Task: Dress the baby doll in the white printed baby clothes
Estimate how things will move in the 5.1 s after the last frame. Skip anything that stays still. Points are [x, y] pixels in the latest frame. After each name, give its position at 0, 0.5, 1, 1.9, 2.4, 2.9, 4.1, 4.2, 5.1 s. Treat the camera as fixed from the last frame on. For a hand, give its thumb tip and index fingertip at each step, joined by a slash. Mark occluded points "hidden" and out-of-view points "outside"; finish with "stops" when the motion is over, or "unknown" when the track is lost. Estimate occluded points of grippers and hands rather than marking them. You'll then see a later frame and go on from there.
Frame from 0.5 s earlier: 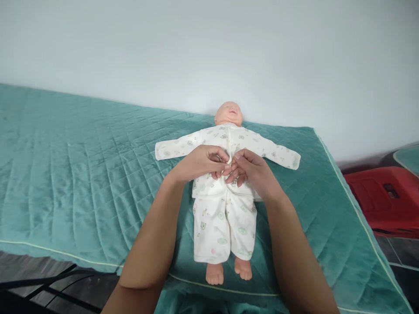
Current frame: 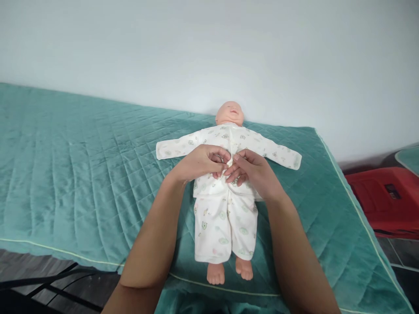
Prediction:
left hand: [224, 170]/[230, 164] [226, 168]/[227, 166] [232, 163]/[226, 169] [231, 161]/[231, 150] [228, 146]/[230, 138] [230, 140]/[238, 129] [231, 142]/[235, 131] [231, 141]/[235, 132] [192, 154]/[191, 139]
right hand: [232, 154]/[234, 164] [231, 155]/[234, 165] [230, 156]/[231, 165] [235, 154]/[238, 159] [250, 149]/[247, 149] [236, 154]/[234, 136] [243, 145]/[237, 142] [243, 146]/[235, 144] [273, 155]/[279, 145]

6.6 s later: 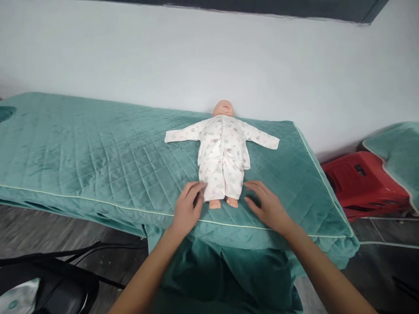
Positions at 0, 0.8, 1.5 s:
left hand: [200, 192]/[207, 183] [239, 195]/[238, 189] [201, 207]/[204, 197]
right hand: [246, 197]/[241, 184] [248, 194]/[243, 194] [249, 210]/[249, 203]

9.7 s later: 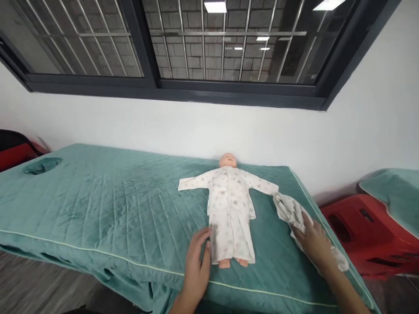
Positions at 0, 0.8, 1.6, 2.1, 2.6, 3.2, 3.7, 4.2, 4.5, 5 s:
white baby garment with teal print: [306, 230] [300, 221] stops
left hand: [207, 246]/[212, 235] [226, 171]/[230, 168] [226, 171]/[231, 168] [227, 178]/[230, 176] [228, 178]/[230, 176] [230, 180]/[231, 183] [228, 191]/[230, 192] [230, 191]/[230, 192] [229, 192]/[233, 191] [226, 182]/[226, 185]
right hand: [299, 224]/[306, 212] [231, 173]/[230, 168] [230, 176]/[227, 171] [236, 181]/[232, 179] [234, 180]/[230, 178] [234, 182]/[232, 178] [231, 189]/[231, 175] [230, 190]/[231, 176] [232, 186]/[232, 177] [240, 180]/[237, 180]

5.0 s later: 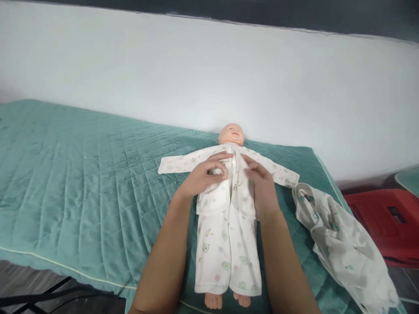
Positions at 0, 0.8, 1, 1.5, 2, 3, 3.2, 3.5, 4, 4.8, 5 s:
baby doll: [230, 190] [230, 190] [230, 190] [230, 190] [230, 190] [241, 191] [242, 191] [239, 192] [235, 191] [232, 191] [230, 190]
white printed baby shirt: [232, 179] [230, 172] [230, 172] [191, 182] [191, 190] [198, 183] [200, 182] [198, 184] [196, 185] [269, 200] [268, 196]
left hand: [228, 172]/[227, 175] [199, 156]/[198, 147] [209, 155]/[209, 148] [189, 153]/[192, 146] [197, 161]/[197, 154] [185, 162]/[193, 155] [184, 165]/[191, 155] [187, 165]/[187, 151] [190, 164]/[195, 151] [251, 165]/[253, 163] [257, 165]/[255, 166]
right hand: [250, 167]/[245, 167] [269, 168]/[273, 156] [256, 167]/[249, 155] [262, 165]/[256, 156] [199, 159]/[197, 156] [214, 155]/[208, 150] [217, 152]/[211, 148] [211, 155]/[205, 151] [216, 151]/[213, 144] [258, 164]/[257, 154] [261, 163]/[261, 157]

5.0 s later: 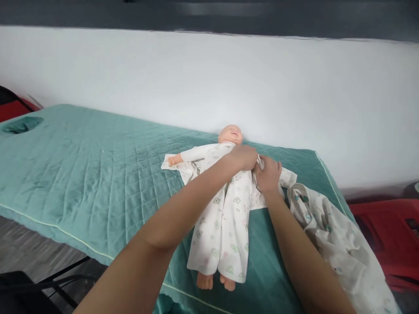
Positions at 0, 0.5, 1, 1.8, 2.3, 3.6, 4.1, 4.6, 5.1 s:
baby doll: [226, 187] [220, 182] [219, 180] [213, 180] [216, 180] [219, 184] stops
white printed baby shirt: [256, 190] [263, 184] stops
white printed baby pants: [223, 217] [223, 217] [223, 217] [223, 217] [223, 217] [214, 209] stops
left hand: [251, 163]/[250, 164] [252, 161]/[254, 159] [258, 163]/[259, 161] [251, 158]/[255, 151] [259, 163]/[260, 160] [217, 155]/[216, 146] [217, 154]/[216, 148] [217, 156]/[216, 152] [217, 159]/[215, 158]
right hand: [257, 163]/[258, 157] [271, 163]/[270, 160] [271, 162]/[269, 161] [275, 162]/[281, 161] [286, 169]/[291, 158] [243, 160]/[248, 160] [258, 157]/[252, 171] [270, 157]/[262, 183] [251, 162]/[253, 171]

